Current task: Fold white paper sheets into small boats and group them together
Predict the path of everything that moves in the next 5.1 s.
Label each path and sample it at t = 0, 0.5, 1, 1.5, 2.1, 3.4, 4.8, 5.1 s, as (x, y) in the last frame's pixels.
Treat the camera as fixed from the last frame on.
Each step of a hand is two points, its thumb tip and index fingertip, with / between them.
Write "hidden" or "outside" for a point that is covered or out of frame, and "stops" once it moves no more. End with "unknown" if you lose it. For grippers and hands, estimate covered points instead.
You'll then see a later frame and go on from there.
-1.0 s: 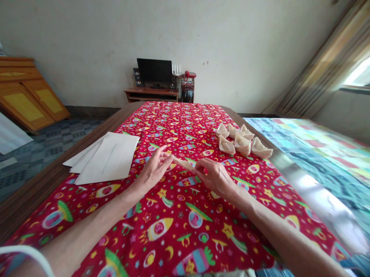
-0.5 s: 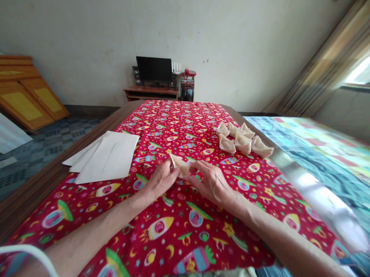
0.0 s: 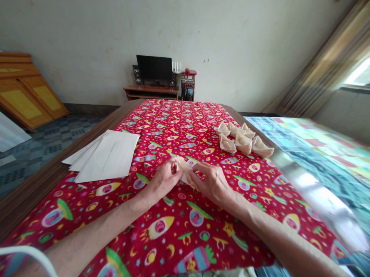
small folded paper boat: (186, 172) (187, 172) (186, 173) (185, 172) (191, 172) (238, 138) (231, 133) (230, 134)
left hand: (183, 170)/(184, 164) (186, 170)/(181, 159) (188, 171)/(187, 161) (190, 170)/(188, 168) (186, 168)/(189, 156) (182, 176)/(191, 176) stops
right hand: (191, 173)/(193, 176) (194, 170)/(198, 183) (195, 173)/(196, 182) (191, 174)/(191, 177) (195, 174)/(196, 181) (233, 133)/(236, 139) (229, 136)/(233, 142) (229, 137)/(233, 141)

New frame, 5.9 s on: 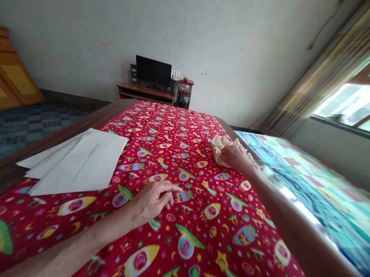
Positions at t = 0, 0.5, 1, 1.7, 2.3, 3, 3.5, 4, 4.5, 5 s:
white paper sheet: (86, 161) (86, 161) (86, 161) (86, 161) (86, 161) (90, 159) (91, 160) (168, 179) (181, 184) (183, 189)
left hand: (173, 193)/(183, 195) (172, 194)/(183, 195) (171, 194)/(183, 196) (172, 194)/(182, 196) (100, 184)/(104, 170) (102, 183)/(107, 176) (102, 177)/(92, 184) (178, 200)/(175, 205) (156, 228)/(170, 181) (166, 206)/(176, 197)
right hand: (223, 154)/(225, 157) (224, 155)/(224, 157) (224, 154)/(225, 157) (226, 152)/(228, 158) (194, 197)/(197, 204) (190, 195)/(193, 202) (190, 195)/(193, 201) (189, 202)/(185, 184) (200, 195)/(192, 195) (200, 202)/(188, 200)

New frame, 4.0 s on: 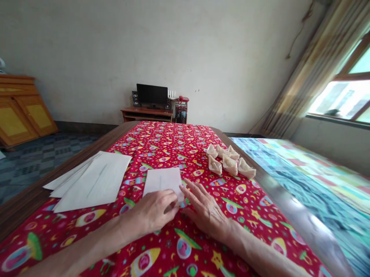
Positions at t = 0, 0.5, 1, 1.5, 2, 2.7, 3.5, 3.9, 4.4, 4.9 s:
white paper sheet: (162, 185) (173, 188) (176, 192) (175, 188) (175, 183) (171, 185) stops
left hand: (175, 205)/(173, 211) (157, 231)/(168, 190) (165, 212)/(174, 204) (163, 202)/(166, 204) (160, 190)/(153, 201) (160, 192)/(151, 201) (172, 201)/(180, 190) (173, 208)/(184, 197) (173, 208)/(184, 195) (154, 211)/(167, 198)
right hand: (186, 207)/(180, 191) (195, 200)/(188, 201) (196, 207)/(185, 206) (194, 203)/(188, 206) (190, 189)/(199, 197) (188, 186)/(193, 194) (187, 185)/(192, 192) (188, 185)/(191, 189) (181, 214)/(178, 194) (190, 210)/(185, 196)

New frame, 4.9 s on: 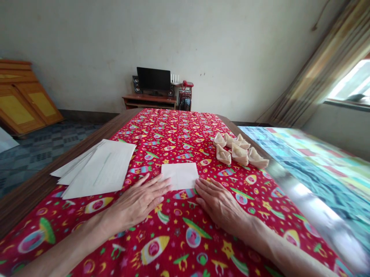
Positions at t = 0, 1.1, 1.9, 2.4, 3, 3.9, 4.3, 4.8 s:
white paper sheet: (180, 176) (181, 174) (181, 181) (184, 183) (184, 178) stops
left hand: (161, 200)/(174, 188) (169, 183)/(177, 180) (167, 187)/(172, 186) (174, 195)/(176, 195) (172, 180)/(167, 187) (187, 197)/(194, 182) (186, 197)/(193, 183) (179, 198)/(185, 186)
right hand: (198, 200)/(192, 186) (188, 187)/(188, 189) (196, 180)/(192, 182) (200, 192)/(194, 193) (197, 182)/(201, 190) (197, 178)/(201, 184) (196, 179)/(200, 182) (196, 198)/(191, 189)

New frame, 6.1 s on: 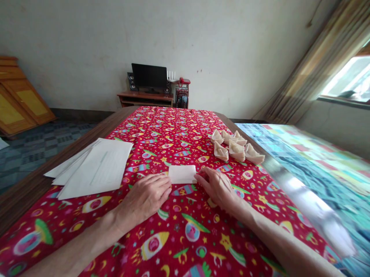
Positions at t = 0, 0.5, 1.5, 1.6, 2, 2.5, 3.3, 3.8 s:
white paper sheet: (182, 174) (191, 156) (182, 173) stops
left hand: (170, 189)/(174, 185) (164, 180)/(168, 178) (176, 192)/(181, 189) (176, 190)/(180, 189) (175, 181)/(170, 186) (174, 180)/(168, 185) (173, 180)/(176, 172) (172, 193)/(186, 185)
right hand: (198, 178)/(201, 177) (201, 165)/(203, 170) (191, 191)/(188, 192) (190, 191)/(189, 192) (190, 187)/(191, 190) (192, 193)/(190, 193) stops

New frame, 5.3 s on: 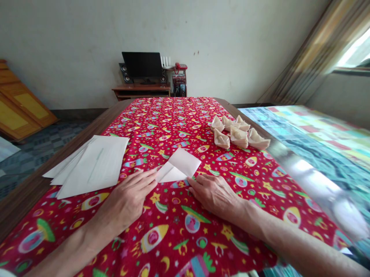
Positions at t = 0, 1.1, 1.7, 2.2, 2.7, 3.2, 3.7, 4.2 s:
white paper sheet: (179, 166) (177, 164) (179, 176) (175, 173) (173, 172) stops
left hand: (142, 191)/(162, 181) (165, 175)/(175, 172) (161, 186)/(177, 180) (161, 191)/(175, 184) (159, 192)/(177, 181) (160, 194)/(177, 184) (161, 196)/(177, 187) (161, 199)/(178, 189)
right hand: (191, 189)/(191, 187) (195, 178)/(186, 169) (187, 195)/(187, 194) (184, 178)/(187, 182) (182, 177)/(186, 179) stops

